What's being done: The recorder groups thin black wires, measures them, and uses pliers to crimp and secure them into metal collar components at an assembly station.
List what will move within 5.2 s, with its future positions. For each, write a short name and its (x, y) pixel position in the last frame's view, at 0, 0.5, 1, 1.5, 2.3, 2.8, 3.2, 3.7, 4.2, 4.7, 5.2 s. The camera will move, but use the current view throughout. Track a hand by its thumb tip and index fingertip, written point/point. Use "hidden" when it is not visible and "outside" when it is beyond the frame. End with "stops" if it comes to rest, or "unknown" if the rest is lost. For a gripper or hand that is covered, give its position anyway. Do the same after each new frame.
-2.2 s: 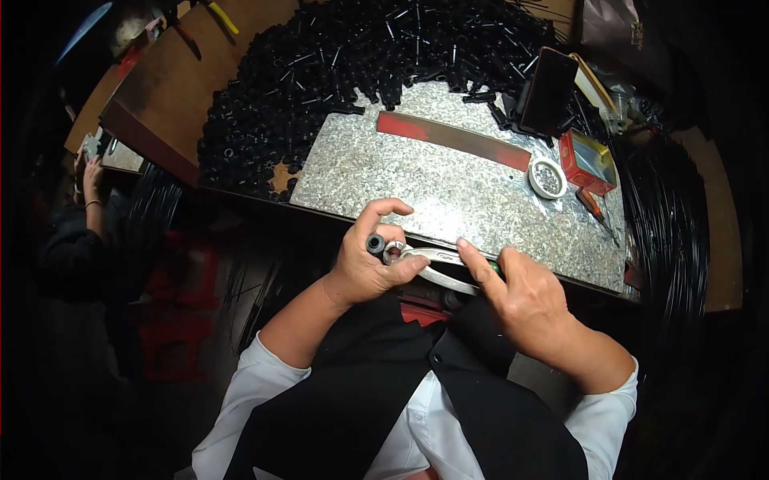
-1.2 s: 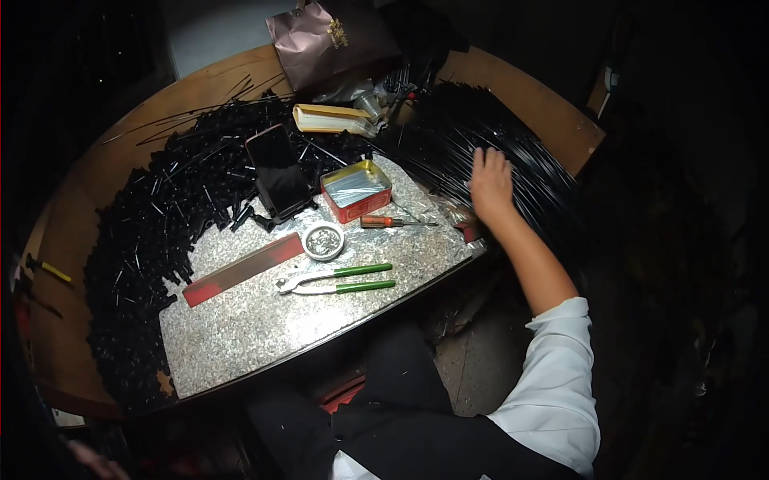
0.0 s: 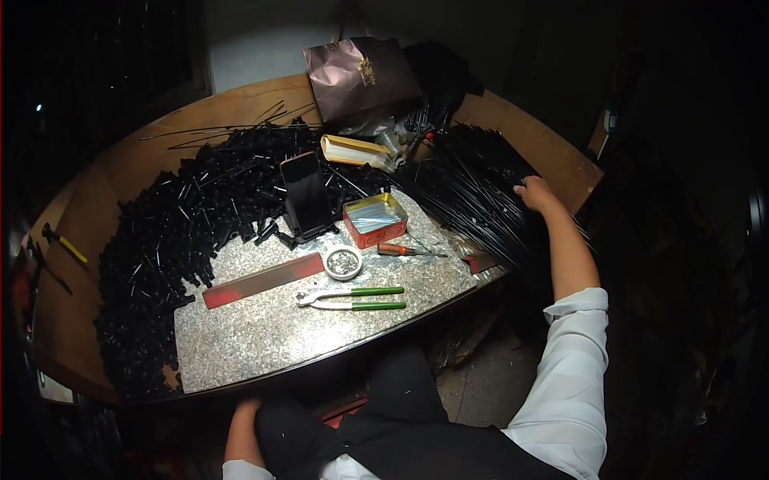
bundle of thin black wires: (526, 190) (548, 168) (557, 129) (459, 99) (261, 215) (250, 225) (225, 270) (191, 301) (218, 268) (273, 338) (277, 334)
right hand: (516, 185)/(527, 181) (538, 158)/(537, 153) (538, 134)/(549, 130) (471, 112)/(480, 120) (308, 212)/(327, 226) (295, 224)/(317, 239) (276, 283)/(279, 259) (306, 359)/(295, 332) (306, 361)/(313, 361) (321, 382)/(324, 381) (312, 381)/(311, 369)

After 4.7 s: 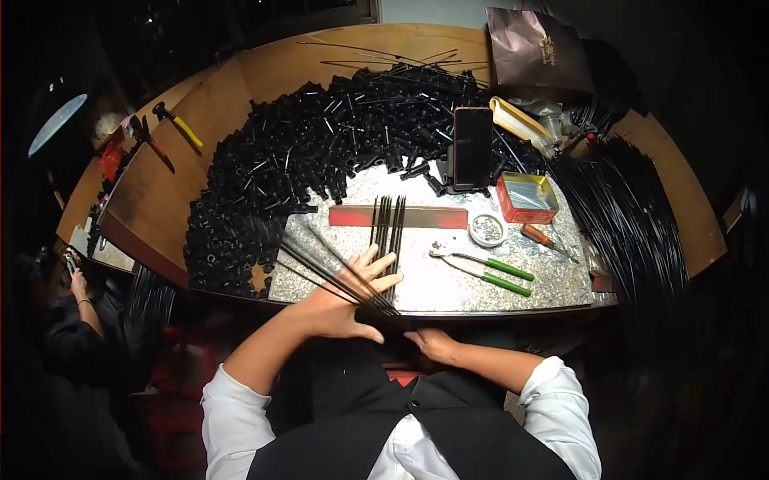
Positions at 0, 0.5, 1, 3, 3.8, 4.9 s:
single thin black wire: hidden (439, 312) (529, 239) hidden hidden hidden
left hand: (379, 335)/(396, 277) (395, 324)/(404, 276) (402, 329)/(409, 284) (406, 326)/(404, 273) unknown
right hand: (405, 335)/(407, 335) (408, 334)/(413, 322) (515, 249)/(501, 260) (430, 207)/(417, 197) (426, 205)/(411, 196) (426, 200)/(423, 200)

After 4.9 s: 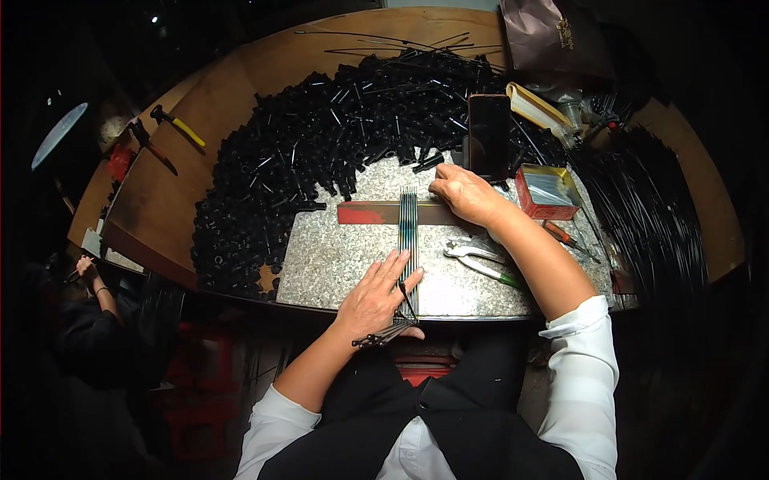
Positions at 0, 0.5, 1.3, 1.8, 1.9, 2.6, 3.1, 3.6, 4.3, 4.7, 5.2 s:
right hand: (445, 193)/(442, 193) (499, 167)/(500, 163) (495, 183)/(482, 175) (449, 195)/(432, 183) (449, 194)/(432, 184) (442, 194)/(429, 186) (445, 196)/(429, 186) (438, 193)/(419, 182) (429, 193)/(415, 182) stops

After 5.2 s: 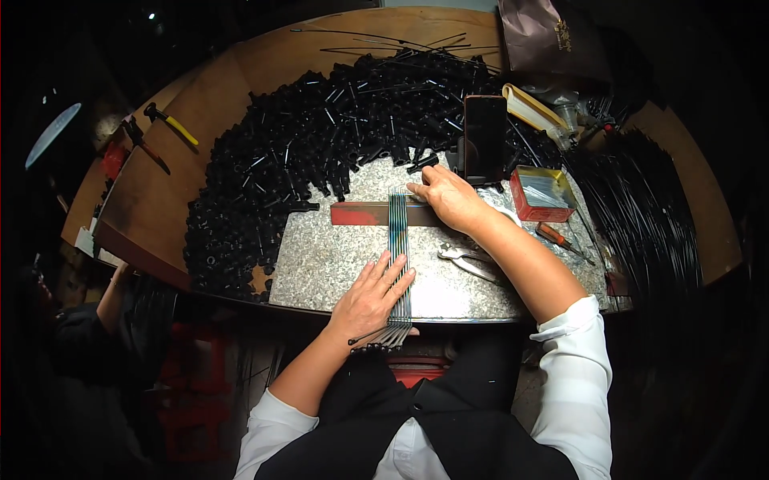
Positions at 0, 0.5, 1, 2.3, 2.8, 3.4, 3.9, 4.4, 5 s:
bundle of thin black wires: hidden (397, 267) (397, 267) (384, 313) (385, 308) (379, 310) (385, 313) (384, 309) (383, 306)
short silver wire: hidden hidden hidden hidden hidden (424, 264) (448, 275) (434, 286) (417, 294)
right hand: (425, 195)/(412, 183) (427, 195)/(411, 183) (424, 192)/(408, 182) (550, 194)/(553, 189) (549, 170)/(550, 162) (473, 273)/(440, 260) (486, 264)/(480, 254) (482, 284)/(449, 277) (468, 292)/(421, 282)

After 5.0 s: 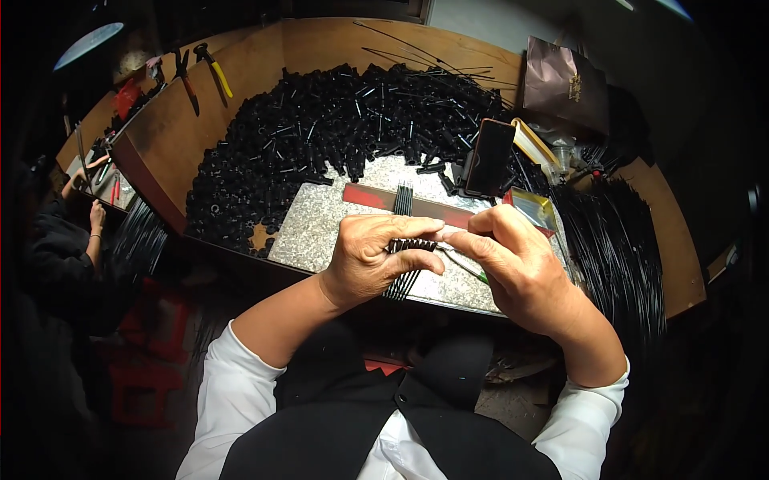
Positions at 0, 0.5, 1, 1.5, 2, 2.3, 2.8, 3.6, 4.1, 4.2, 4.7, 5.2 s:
bundle of thin black wires: (406, 254) (410, 268) (488, 215) (354, 220) (434, 262) (485, 237) (433, 276) (408, 305) (407, 309) (406, 308) (397, 314) (396, 314)
black tubular collar: hidden hidden hidden hidden hidden hidden hidden hidden (308, 179) (326, 211) (364, 229) (378, 239)
left hand: (438, 272)/(437, 225) (432, 308)/(433, 266) (433, 292)/(440, 244) (363, 197)/(370, 205) (381, 269)/(406, 276) (405, 300)/(415, 291) (447, 258)/(456, 217) (285, 171)/(288, 165) (296, 178)/(300, 173) (317, 204)/(322, 199) (365, 226)/(370, 213) (374, 235)/(382, 221)
right hand: (479, 252)/(450, 230) (431, 271)/(418, 244) (538, 181)/(550, 140) (408, 303)/(401, 262) (465, 238)/(440, 248) (442, 255)/(443, 267) (394, 319)/(387, 302) (402, 285)/(401, 292) (403, 289)/(401, 294) (404, 286)/(401, 291) (395, 283)/(392, 292) (398, 280)/(391, 291)

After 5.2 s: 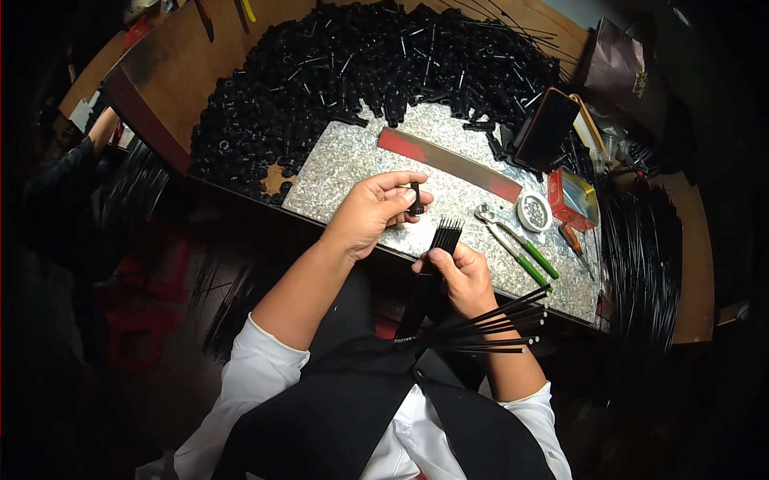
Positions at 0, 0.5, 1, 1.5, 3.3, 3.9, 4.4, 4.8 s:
short silver wire: hidden (427, 222) (423, 223) (422, 223) (418, 222) (416, 224) (414, 229) (411, 231)
black tubular collar: (416, 199) (427, 208) (431, 210) (435, 214) (429, 211) (428, 214) (425, 217) (425, 220)
left hand: (413, 194)/(423, 178) (421, 205)/(434, 190) (425, 206)/(439, 192) (418, 232)/(434, 214) (418, 233)/(432, 218) (420, 237)/(430, 218) (418, 242)/(428, 224) (421, 246)/(426, 223)
right hand: (433, 251)/(422, 261) (430, 250)/(420, 259) (423, 254)/(416, 257) (425, 254)/(419, 256) (422, 258)/(416, 248) (420, 259)/(417, 255) stops

